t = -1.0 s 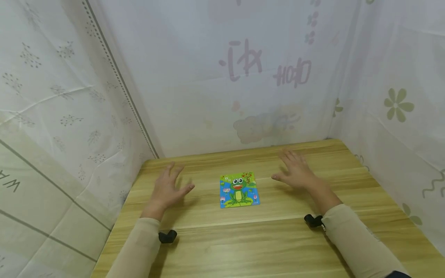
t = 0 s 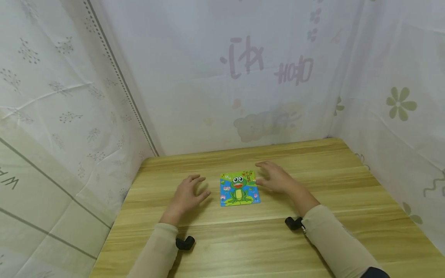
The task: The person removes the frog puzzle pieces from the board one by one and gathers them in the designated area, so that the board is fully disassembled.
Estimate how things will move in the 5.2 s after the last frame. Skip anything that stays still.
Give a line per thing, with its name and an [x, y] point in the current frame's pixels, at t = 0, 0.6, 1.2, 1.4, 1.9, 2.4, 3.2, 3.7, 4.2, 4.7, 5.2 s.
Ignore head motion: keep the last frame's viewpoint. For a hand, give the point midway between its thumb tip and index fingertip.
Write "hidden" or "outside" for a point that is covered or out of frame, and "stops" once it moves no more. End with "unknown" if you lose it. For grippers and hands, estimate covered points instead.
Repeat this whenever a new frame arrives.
left hand: [202, 186] [214, 191] [219, 194] stops
right hand: [251, 174] [240, 179] [230, 182] [228, 181] [226, 181] [226, 181] stops

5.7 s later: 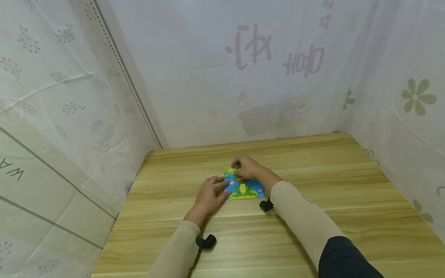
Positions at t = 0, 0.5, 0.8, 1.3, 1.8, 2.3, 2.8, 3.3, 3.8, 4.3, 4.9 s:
green and blue corner puzzle piece: [230, 173] [230, 173] [231, 173] [231, 173] [232, 172] [247, 169] [263, 167] [273, 168] [275, 169] stops
right hand: [228, 173] [228, 171] [228, 171] [230, 171] [232, 170] [246, 166] [262, 165] [271, 166] stops

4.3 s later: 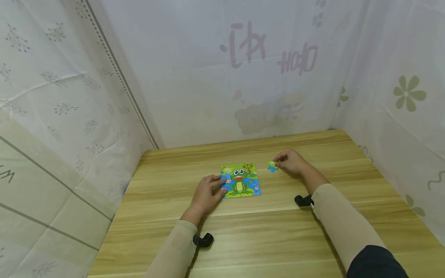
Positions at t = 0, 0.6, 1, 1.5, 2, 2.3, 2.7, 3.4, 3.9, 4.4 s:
right hand: [271, 164] [271, 163] [271, 162] [263, 161] [244, 167] [236, 170] [233, 171] stops

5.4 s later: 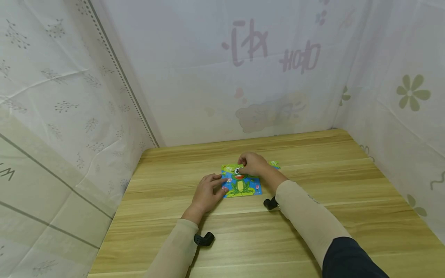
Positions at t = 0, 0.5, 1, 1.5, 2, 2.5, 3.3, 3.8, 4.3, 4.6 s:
frog eyes puzzle piece: [238, 170] [239, 169] [239, 169] [240, 168] [243, 166] [252, 161] [280, 163] [293, 164] stops
right hand: [234, 169] [236, 167] [237, 166] [238, 164] [242, 160] [251, 156] [281, 157] [292, 159] stops

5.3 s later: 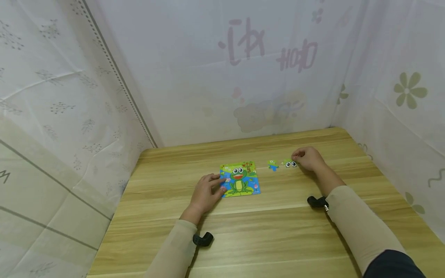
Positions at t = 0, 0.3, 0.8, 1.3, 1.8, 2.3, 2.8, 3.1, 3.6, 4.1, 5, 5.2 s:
left hand: [221, 185] [221, 185] [222, 185] [226, 184] [240, 184] stops
right hand: [289, 157] [279, 157] [250, 166] [246, 170] [246, 171] [245, 171] [245, 171] [244, 170] [244, 170] [245, 169] [251, 162] [255, 159]

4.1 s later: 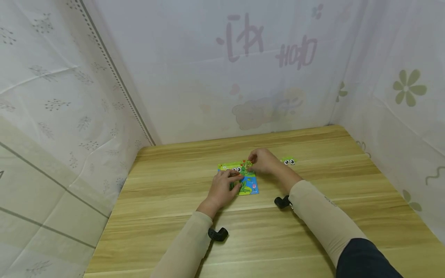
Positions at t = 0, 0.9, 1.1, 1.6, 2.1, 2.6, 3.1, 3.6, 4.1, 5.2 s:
green corner puzzle piece with red flowers: [247, 165] [249, 163] [253, 161] [268, 159] [288, 156] [302, 159] [307, 161] [306, 161] hidden [306, 161]
right hand: [244, 166] [249, 160] [254, 157] [269, 154] [290, 151] [303, 153] [307, 155] [306, 155] [290, 156] [238, 174]

